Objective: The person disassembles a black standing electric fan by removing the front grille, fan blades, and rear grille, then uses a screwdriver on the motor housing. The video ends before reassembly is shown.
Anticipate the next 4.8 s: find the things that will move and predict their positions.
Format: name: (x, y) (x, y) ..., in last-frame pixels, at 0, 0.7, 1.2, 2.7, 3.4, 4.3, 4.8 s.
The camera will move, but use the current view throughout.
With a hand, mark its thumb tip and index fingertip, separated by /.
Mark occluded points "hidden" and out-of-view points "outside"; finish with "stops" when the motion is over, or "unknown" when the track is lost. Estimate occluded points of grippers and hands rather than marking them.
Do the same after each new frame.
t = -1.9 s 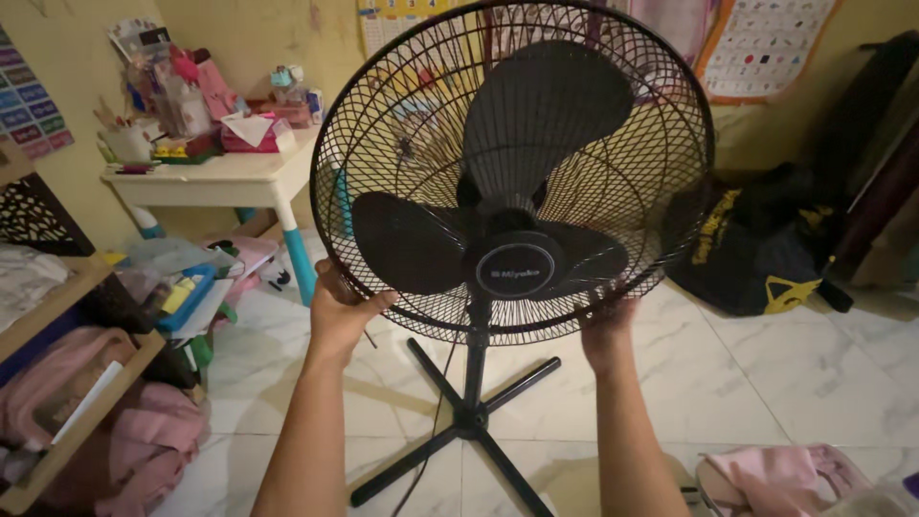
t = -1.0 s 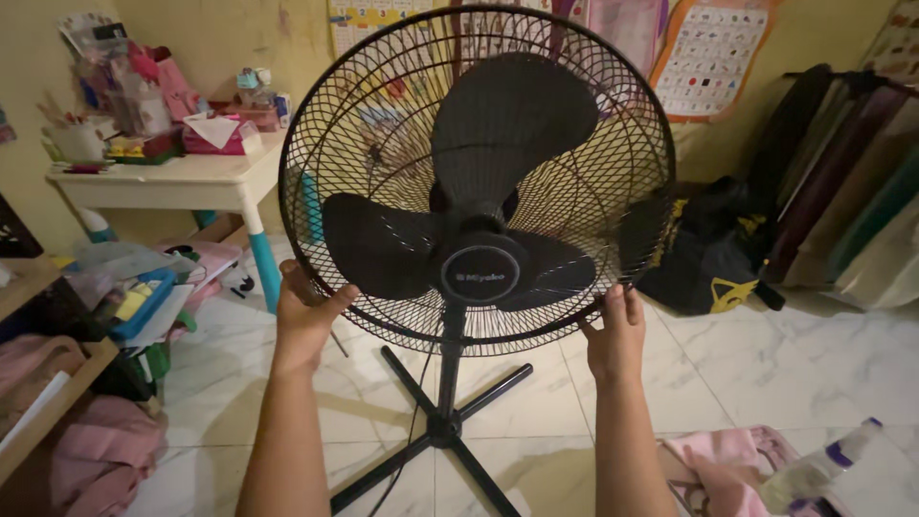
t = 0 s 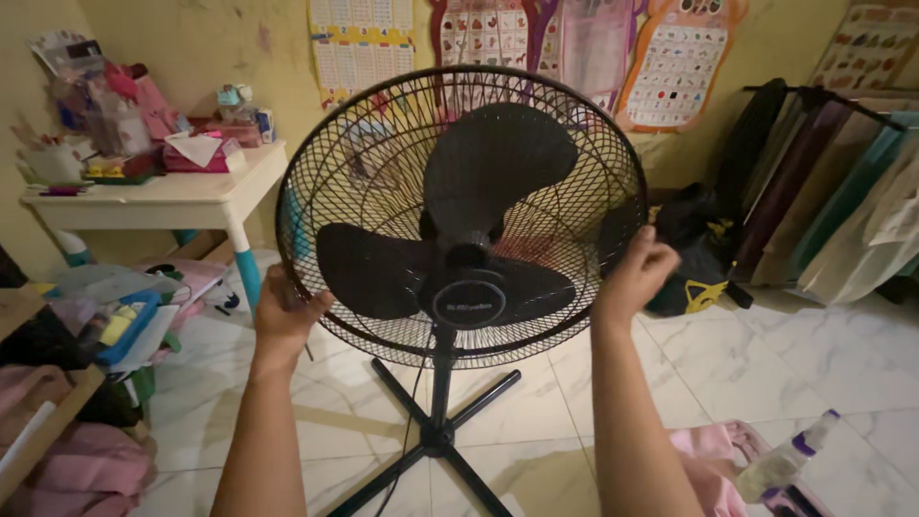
wooden-handled screwdriver: (303, 342) (347, 373) (361, 379) (377, 365) (376, 367) (370, 359) (376, 353)
left hand: (331, 289)/(307, 262) (286, 348)/(313, 341) (325, 389)/(359, 373) (350, 355)/(372, 328) (348, 364)/(371, 348) (347, 351)/(369, 324) (353, 344)/(368, 320)
right hand: (649, 230)/(640, 249) (597, 339)/(568, 320) (510, 349)/(469, 343) stops

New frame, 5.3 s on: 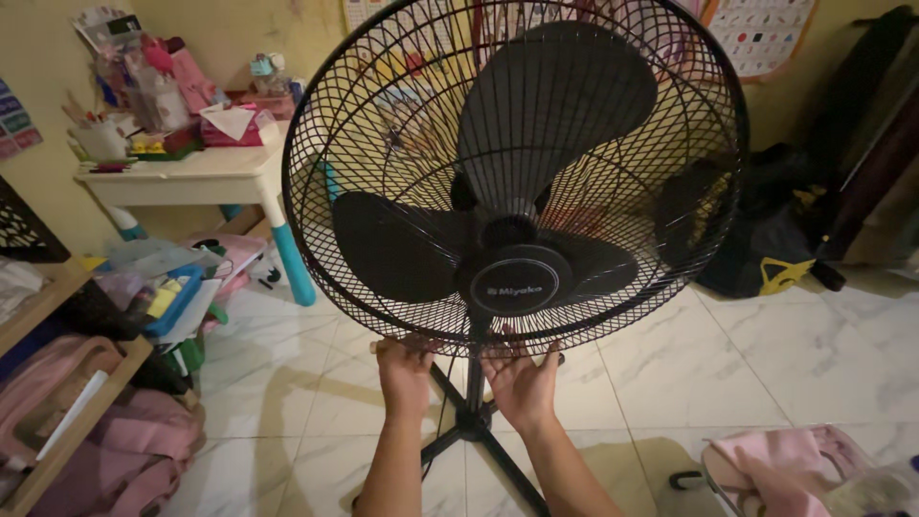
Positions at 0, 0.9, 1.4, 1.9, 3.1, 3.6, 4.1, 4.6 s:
wooden-handled screwdriver: (401, 348) (401, 339) (402, 340) (403, 349) (400, 355) (386, 358) (360, 336) hidden
left hand: (389, 338)/(399, 332) (402, 331)/(412, 317) (411, 328)/(413, 316) (420, 339)/(418, 327) (417, 343)/(429, 343) (399, 343)/(407, 351) (310, 280)/(336, 283) (299, 263)/(326, 259)
right hand: (556, 336)/(502, 325) (557, 335)/(504, 328) (558, 335)/(504, 329) (557, 337)/(501, 326) (552, 334)/(502, 326) (555, 335)/(502, 325) (719, 305)/(668, 273) (688, 264)/(687, 257)

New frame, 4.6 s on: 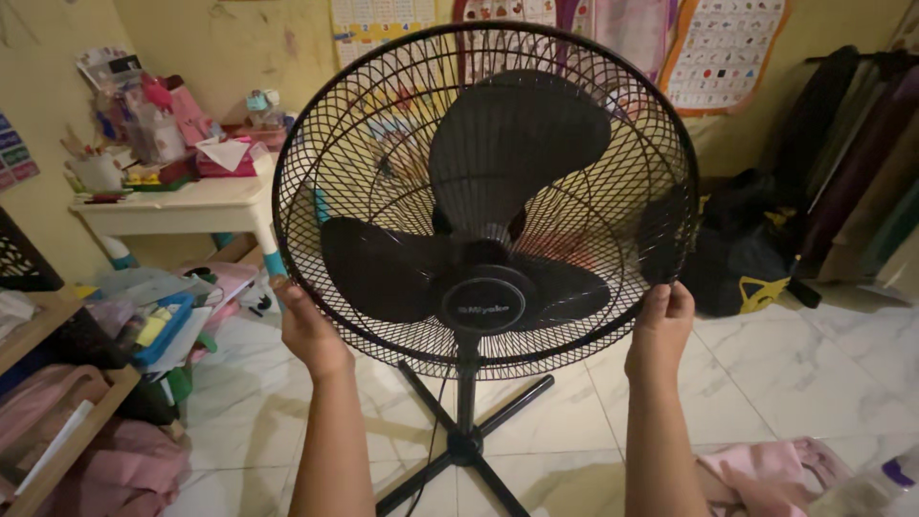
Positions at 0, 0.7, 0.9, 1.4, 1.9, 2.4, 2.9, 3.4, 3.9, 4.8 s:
black front fan grille with rim: (485, 227) (479, 243) (479, 276) (486, 383) (578, 478) outside (596, 488) (574, 497) (562, 492) (594, 414)
wooden-handled screwdriver: hidden hidden hidden hidden hidden hidden (431, 484) (431, 478) (427, 480) (444, 468)
left hand: (288, 290)/(315, 286) (319, 306)/(288, 296) (318, 328)/(314, 315) (288, 401)/(313, 376) (348, 449)/(396, 418) (460, 491)/(473, 491) (464, 498)/(464, 484) (458, 498)/(453, 491) (456, 487)/(444, 480) (452, 461)/(453, 466)
right hand: (664, 286)/(664, 279) (605, 275)/(653, 261) (626, 284)/(641, 271) (671, 346)/(640, 331) (800, 424)/(740, 387) (855, 475)/(809, 423) (746, 452)/(720, 446) (721, 487)/(690, 504) (671, 505)/(661, 502) (678, 453)/(685, 454)

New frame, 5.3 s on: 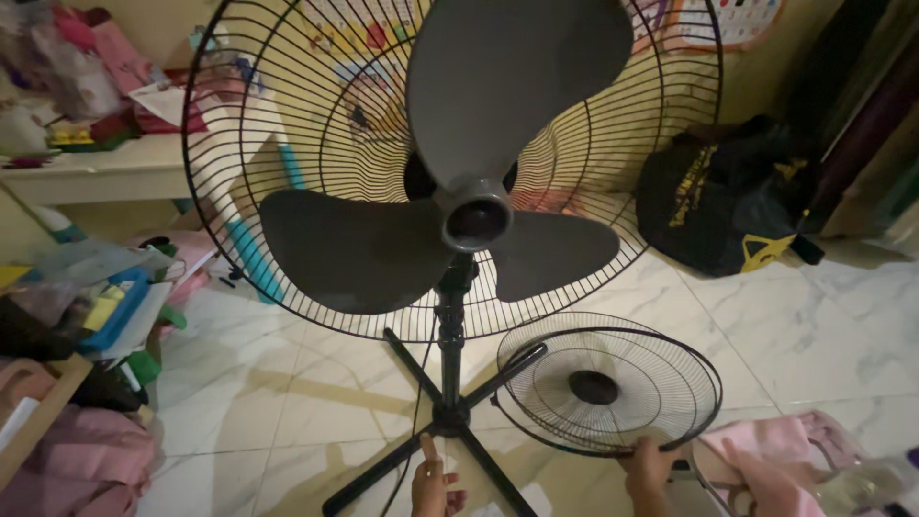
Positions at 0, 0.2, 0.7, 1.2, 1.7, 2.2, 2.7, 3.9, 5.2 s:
black three-blade fan propeller: (475, 218) (475, 218) (475, 218) (475, 218) (475, 218) (462, 202) (466, 198) (475, 207) (473, 208)
wooden-handled screwdriver: (429, 452) (431, 450) (427, 449) (446, 437) (466, 391) hidden hidden (416, 237) (415, 241)
left hand: (439, 448)/(440, 452) (440, 447)/(441, 448) (437, 446)/(437, 450) (458, 432)/(458, 434) (481, 394)/(469, 400) (444, 235)/(421, 189) (441, 229)/(435, 195) (441, 237)/(437, 219) (441, 242)/(437, 222)
right hand: (642, 429)/(687, 422) (602, 439)/(635, 428) (583, 430)/(612, 419) (575, 411)/(601, 393) (496, 347)/(500, 329) (453, 247)/(471, 207) (459, 237)/(473, 207) (471, 235)/(496, 221) (463, 232)/(496, 220)

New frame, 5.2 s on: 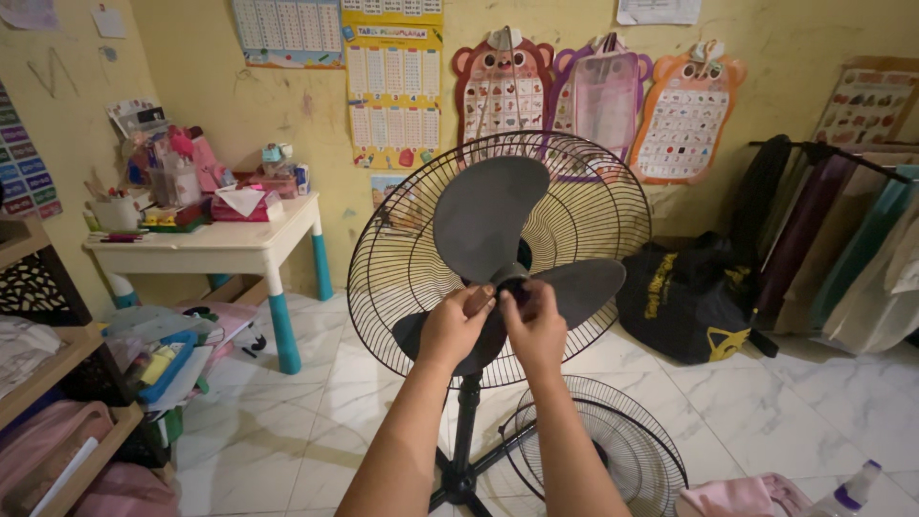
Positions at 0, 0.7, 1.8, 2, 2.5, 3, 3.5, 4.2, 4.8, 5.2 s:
black three-blade fan propeller: (510, 283) (511, 284) (511, 287) (512, 286) (510, 286) (508, 288) (506, 286) (514, 285) (507, 292) (516, 302)
small black blade cap nut: (513, 292) (512, 294) (513, 294) (514, 294) (524, 307) (580, 399) (593, 434) (610, 479) stops
wooden-handled screwdriver: (475, 300) (476, 302) (475, 303) (476, 301) (474, 302) (467, 307) (464, 310) (474, 309) (471, 314) (478, 325)
left hand: (494, 300)/(488, 289) (492, 302)/(486, 290) (493, 302)/(484, 292) (493, 301)/(485, 290) (492, 302)/(484, 291) (488, 304)/(482, 298) (486, 303)/(474, 320) (493, 303)/(484, 309) (494, 312)/(481, 327) (501, 324)/(489, 336)
right hand: (505, 296)/(525, 290) (516, 285)/(526, 305) (507, 301)/(523, 312) (505, 306)/(525, 293) (523, 313)/(530, 296) (591, 407)/(585, 389) (587, 513)/(592, 511) (562, 513)/(581, 483) (525, 399)/(521, 396) (545, 375)/(542, 374)

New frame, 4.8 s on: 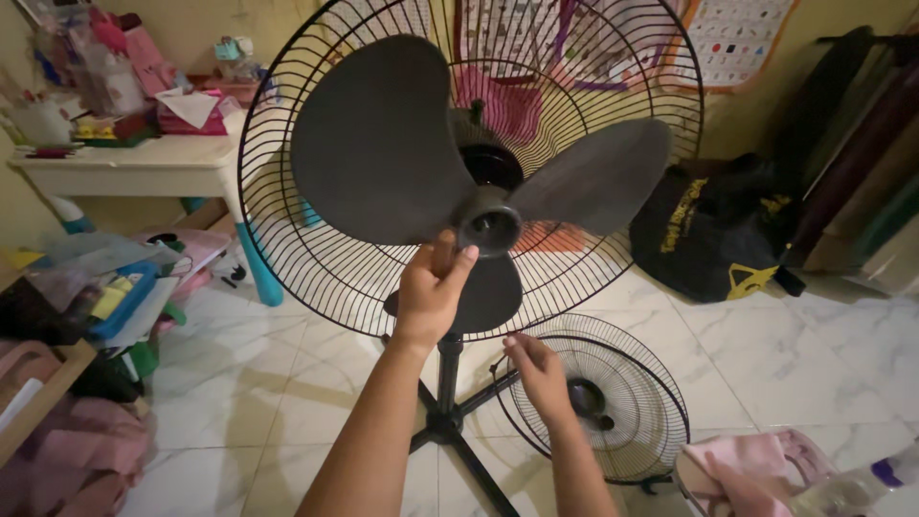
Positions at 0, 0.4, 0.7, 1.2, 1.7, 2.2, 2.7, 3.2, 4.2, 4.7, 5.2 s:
black three-blade fan propeller: (490, 225) (498, 251) (534, 307) (629, 438) (803, 426) (625, 420) (580, 421) (571, 425) (504, 433) stops
wooden-handled screwdriver: (444, 253) (451, 268) (465, 302) (538, 399) (528, 389) (463, 368) (442, 342) (440, 331) (371, 332) (354, 332) (354, 332)
left hand: (474, 251)/(458, 269) (482, 268)/(466, 282) (498, 300)/(477, 315) (576, 416)/(562, 411) (538, 392)/(534, 393) (442, 338)/(470, 370) (418, 314)/(449, 358) (417, 308)/(446, 341) (399, 319)/(382, 321) (387, 320)/(374, 328) (388, 320)/(376, 331)
right hand: (513, 347)/(510, 343) (537, 327)/(534, 325) (549, 328)/(544, 317) (605, 414)/(610, 369) (786, 452)/(786, 429) (622, 428)/(629, 433) (577, 427)/(570, 432) (571, 428)/(576, 426) (480, 252)/(528, 214) (464, 219)/(495, 180) (469, 223)/(495, 178)

